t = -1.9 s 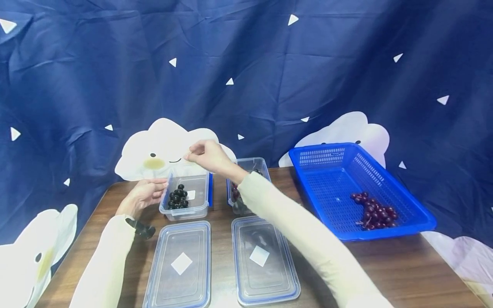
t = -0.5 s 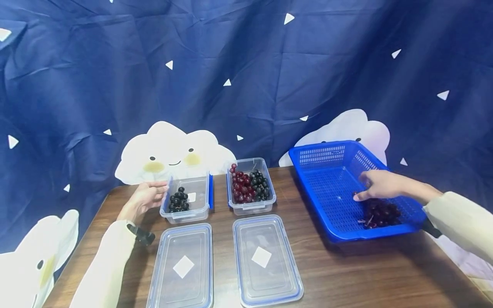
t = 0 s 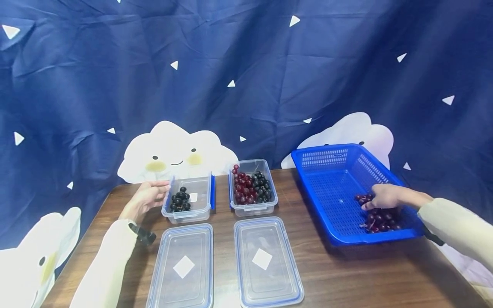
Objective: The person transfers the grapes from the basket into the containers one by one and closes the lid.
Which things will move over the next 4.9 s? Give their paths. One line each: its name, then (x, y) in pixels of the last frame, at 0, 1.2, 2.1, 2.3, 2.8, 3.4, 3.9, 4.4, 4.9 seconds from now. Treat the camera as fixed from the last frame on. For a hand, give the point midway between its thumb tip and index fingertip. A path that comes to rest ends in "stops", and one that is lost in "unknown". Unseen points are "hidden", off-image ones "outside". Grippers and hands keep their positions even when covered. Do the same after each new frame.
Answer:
bunch of red grapes: (379, 216) (369, 213) (347, 178) (342, 166) (320, 150) (279, 137) (238, 145) (206, 164) (195, 183)
right hand: (374, 206) (366, 201) (355, 167) (352, 158) (329, 141) (288, 129) (246, 136) (212, 152) (201, 170)

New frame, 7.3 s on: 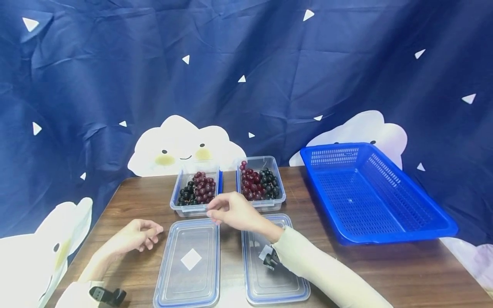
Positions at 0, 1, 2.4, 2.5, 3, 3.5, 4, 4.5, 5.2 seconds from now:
clear plastic lid with blue rim: (190, 259) (190, 260) (191, 197) (192, 191) (195, 173) (198, 172) (195, 172) (192, 155) (189, 169)
left hand: (169, 231) (171, 253) (172, 194) (173, 188) (178, 170) (183, 170) (181, 170) (175, 158) (177, 164)
right hand: (213, 213) (226, 257) (225, 189) (225, 182) (225, 165) (227, 166) (225, 167) (220, 150) (218, 162)

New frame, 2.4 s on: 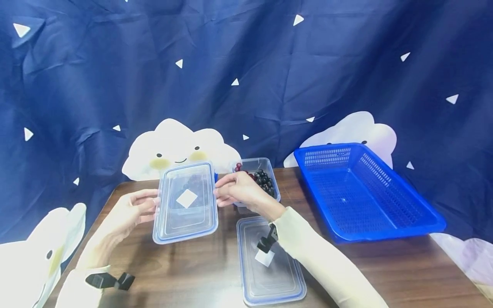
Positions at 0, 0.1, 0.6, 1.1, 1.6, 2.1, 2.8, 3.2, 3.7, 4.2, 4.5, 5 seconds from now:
clear plastic lid with blue rim: (186, 199) (188, 194) (190, 175) (193, 174) (191, 175) (187, 158) (184, 172) (186, 176) (189, 181) (189, 184) stops
left hand: (167, 197) (168, 191) (173, 173) (178, 173) (176, 173) (170, 161) (172, 167) (171, 172) (178, 180) (179, 183) stops
right hand: (220, 191) (220, 183) (220, 167) (222, 168) (220, 169) (214, 152) (212, 164) (213, 173) (214, 177) stops

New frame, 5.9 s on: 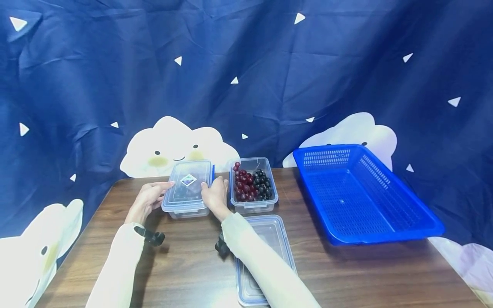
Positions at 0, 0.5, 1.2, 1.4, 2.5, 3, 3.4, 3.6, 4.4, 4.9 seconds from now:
left hand: (177, 184) (178, 183) (175, 183) (174, 184) (176, 185) (176, 184) (177, 183) (176, 183) (173, 181) (203, 191)
right hand: (216, 181) (214, 182) (213, 183) (213, 183) (213, 183) (213, 183) (213, 183) (213, 183) (213, 184) (226, 200)

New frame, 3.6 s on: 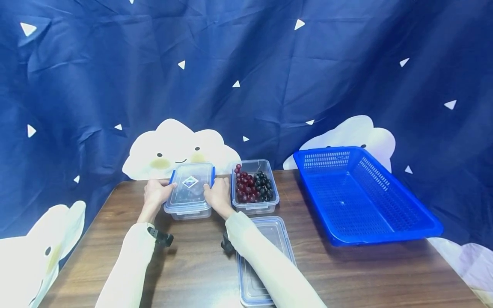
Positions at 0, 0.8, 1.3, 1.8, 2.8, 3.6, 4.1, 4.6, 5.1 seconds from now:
clear plastic lid with blue rim: (266, 259) (266, 259) (266, 259) (266, 259) (265, 257) (254, 234) (249, 192) (253, 174) (255, 173)
left hand: (178, 185) (175, 183) (205, 192) (226, 236) (244, 258) (230, 235) (229, 194) (235, 176) (237, 175)
right hand: (214, 185) (215, 185) (228, 200) (282, 237) (296, 249) (286, 227) (278, 185) (281, 167) (282, 169)

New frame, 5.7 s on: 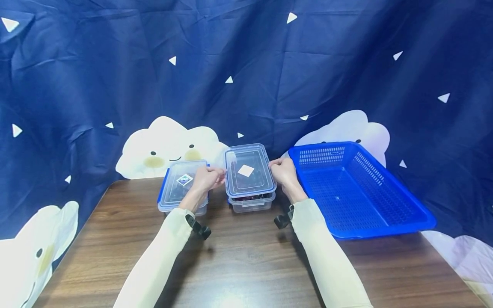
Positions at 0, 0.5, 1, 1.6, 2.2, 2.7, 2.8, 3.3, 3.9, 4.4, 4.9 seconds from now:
clear plastic lid with blue rim: (249, 170) (246, 157) (242, 148) (246, 164) (247, 174) (249, 176) stops
left hand: (230, 173) (229, 164) (225, 159) (227, 164) (233, 173) (235, 175) (235, 175) stops
right hand: (276, 166) (274, 150) (274, 145) (271, 155) (271, 169) (272, 173) (272, 173) (272, 175) stops

